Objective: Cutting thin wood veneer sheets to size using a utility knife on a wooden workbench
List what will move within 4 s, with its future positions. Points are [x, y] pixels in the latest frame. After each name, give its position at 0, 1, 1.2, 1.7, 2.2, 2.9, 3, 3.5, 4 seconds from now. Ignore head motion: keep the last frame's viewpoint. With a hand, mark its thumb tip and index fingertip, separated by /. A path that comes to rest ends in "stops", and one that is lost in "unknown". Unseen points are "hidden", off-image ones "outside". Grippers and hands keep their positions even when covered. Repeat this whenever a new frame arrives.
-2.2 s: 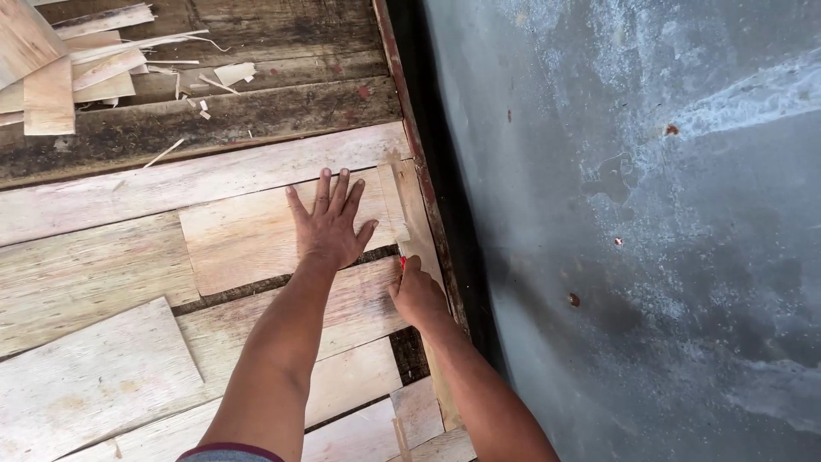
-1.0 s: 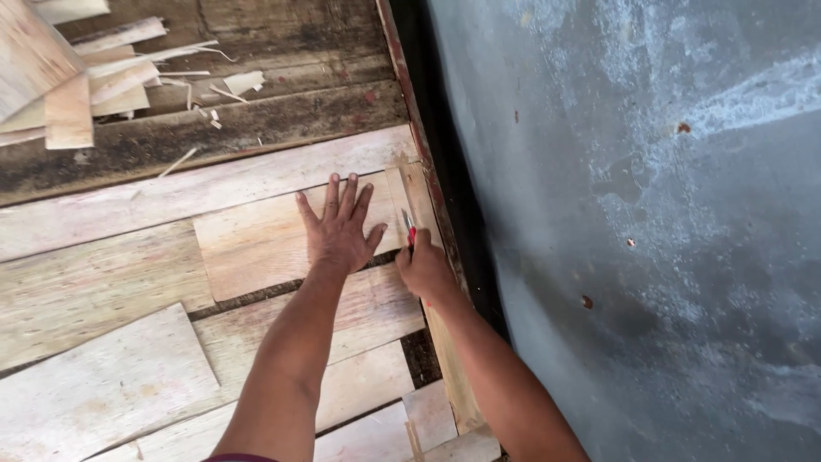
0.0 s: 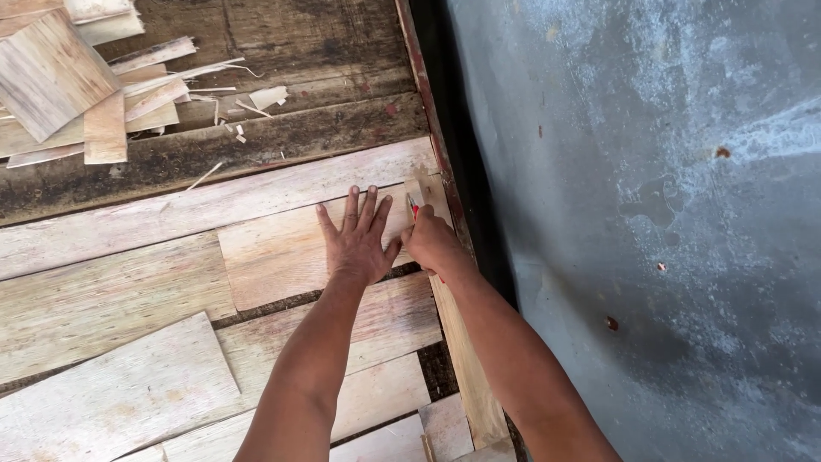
red utility knife: [416, 214] [432, 284] [432, 284] [448, 291] [433, 216] [445, 229] [448, 236] [438, 313] [371, 410]
rectangular pale orange veneer sheet: [323, 245] [323, 245] [323, 245] [323, 245] [323, 245] [323, 244] [331, 247] [304, 342] [280, 454]
left hand: [400, 238]/[388, 200] [401, 240]/[387, 200] [400, 240]/[387, 201] [401, 239]/[388, 201] [400, 236]/[394, 200] [391, 238]/[382, 198] [388, 242]/[375, 200] [374, 331]/[335, 275] [303, 389]/[292, 351]
right hand: [410, 226]/[419, 226] [421, 297]/[433, 293] [419, 301]/[434, 294] [434, 295]/[440, 294] [423, 224]/[432, 222] [421, 220]/[431, 218] [418, 227]/[428, 222] [406, 316]/[413, 309] [357, 425]/[347, 396]

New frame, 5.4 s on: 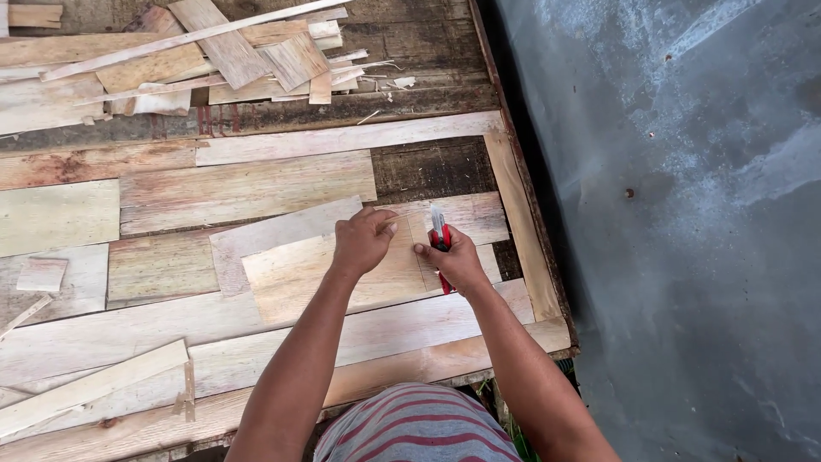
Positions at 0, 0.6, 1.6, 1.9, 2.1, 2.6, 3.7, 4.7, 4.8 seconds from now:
red utility knife: [441, 244] [442, 245] [421, 147] [416, 147] [415, 147] [413, 146] [418, 185] [444, 198] [441, 200]
rectangular pale orange veneer sheet: [340, 267] [354, 267] [343, 160] [341, 161] [340, 160] [338, 160] [336, 166] [389, 183] [389, 185]
left hand: [395, 227]/[397, 218] [398, 226]/[398, 222] [400, 133]/[399, 131] [399, 134]/[397, 132] [398, 134]/[396, 132] [398, 134]/[395, 134] [389, 136]/[386, 134] [442, 221]/[418, 152] [442, 235]/[426, 163]
right hand: [416, 248]/[431, 244] [420, 244]/[428, 249] [417, 152]/[423, 155] [412, 151]/[416, 152] [411, 151]/[416, 152] [410, 150]/[415, 152] [415, 191]/[421, 195] [436, 173]/[424, 174] [433, 172]/[422, 172]

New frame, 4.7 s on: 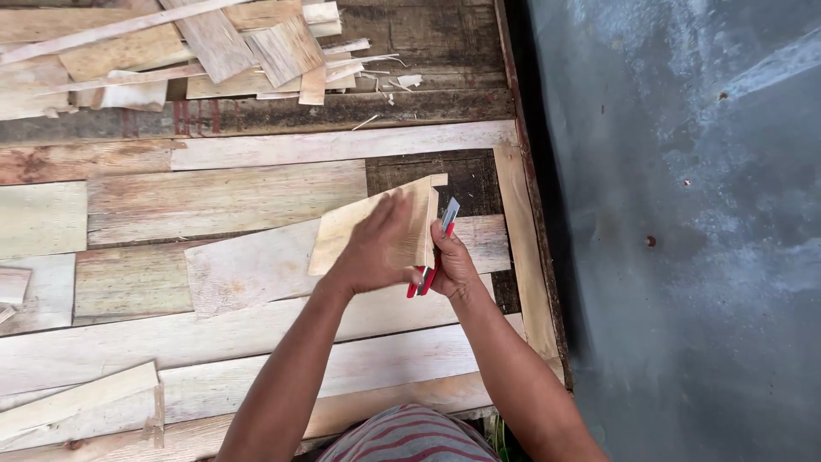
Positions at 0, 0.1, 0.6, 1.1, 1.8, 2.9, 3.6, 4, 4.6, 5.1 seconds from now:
red utility knife: [436, 248] [432, 255] [451, 269] [447, 286] [444, 279] [444, 265] [442, 289] [437, 288] [436, 278] [424, 158]
rectangular pale orange veneer sheet: [375, 231] [374, 236] [369, 268] [358, 303] [329, 315] [325, 314] [315, 315] [301, 309] [316, 292] [322, 207]
small narrow veneer offcut: hidden hidden hidden hidden hidden [430, 285] [434, 288] [427, 298] [438, 283] [418, 163]
left hand: [428, 290]/[409, 199] [429, 301]/[418, 214] [381, 278]/[411, 251] [367, 264]/[375, 238] [384, 272]/[380, 254] [403, 261]/[382, 271] [381, 243]/[362, 257] [365, 229]/[346, 244] [363, 216]/[348, 232] [355, 137]/[345, 160]
right hand: [430, 220]/[417, 218] [425, 224]/[413, 219] [474, 229]/[453, 229] [440, 259]/[434, 255] [425, 264]/[426, 268] [425, 249]/[422, 262] [430, 248]/[429, 270] [416, 274]/[421, 275] [431, 246]/[430, 258] [423, 123]/[419, 137]

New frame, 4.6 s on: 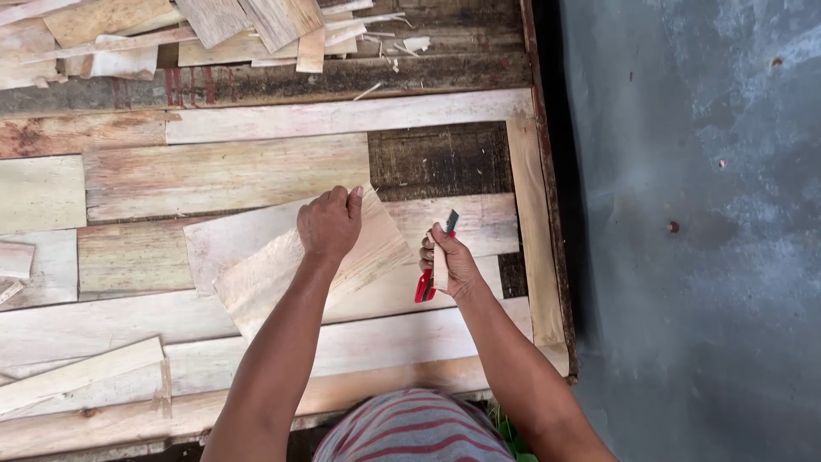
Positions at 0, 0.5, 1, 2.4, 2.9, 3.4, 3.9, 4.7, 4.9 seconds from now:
red utility knife: [436, 258] [429, 128] [431, 94] [539, 194] [534, 181] [525, 171] [533, 191] stops
rectangular pale orange veneer sheet: [312, 269] [319, 183] [336, 166] [447, 171] [444, 159] [441, 161] stops
small narrow veneer offcut: [440, 262] [423, 133] [377, 50] stops
left hand: [360, 191]/[345, 208] [353, 105]/[343, 130] [376, 98]/[365, 118] [365, 138]/[374, 150] [365, 175]/[366, 171] [372, 188]/[369, 175] stops
right hand: [432, 224]/[430, 237] [428, 89]/[424, 104] [419, 56]/[419, 67] [531, 167]/[521, 169] [529, 154]/[526, 153] [509, 151]/[513, 144] [520, 178]/[520, 170] [513, 180]/[513, 167] [513, 180]/[513, 167]

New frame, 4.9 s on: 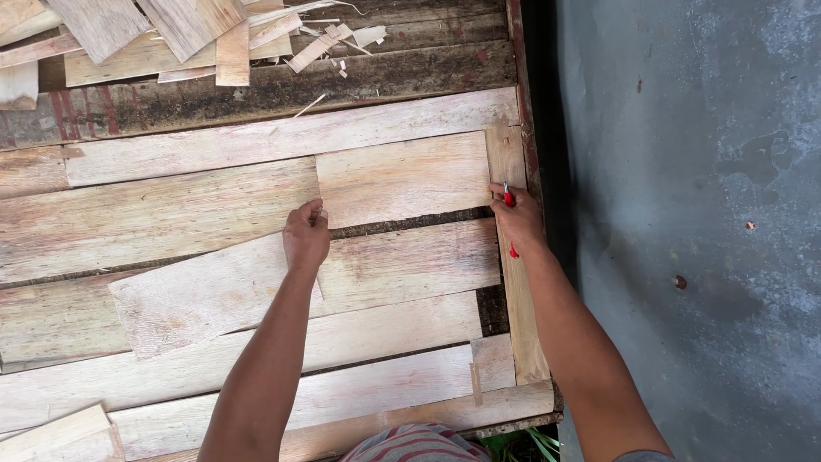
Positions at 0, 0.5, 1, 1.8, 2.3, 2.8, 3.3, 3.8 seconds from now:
left hand: [325, 216]/[323, 204] [321, 218]/[322, 205] [314, 218]/[318, 205] [320, 223]/[323, 213] [320, 224]/[322, 213] [312, 243]/[301, 228] [335, 237]/[323, 215] [335, 237]/[324, 215]

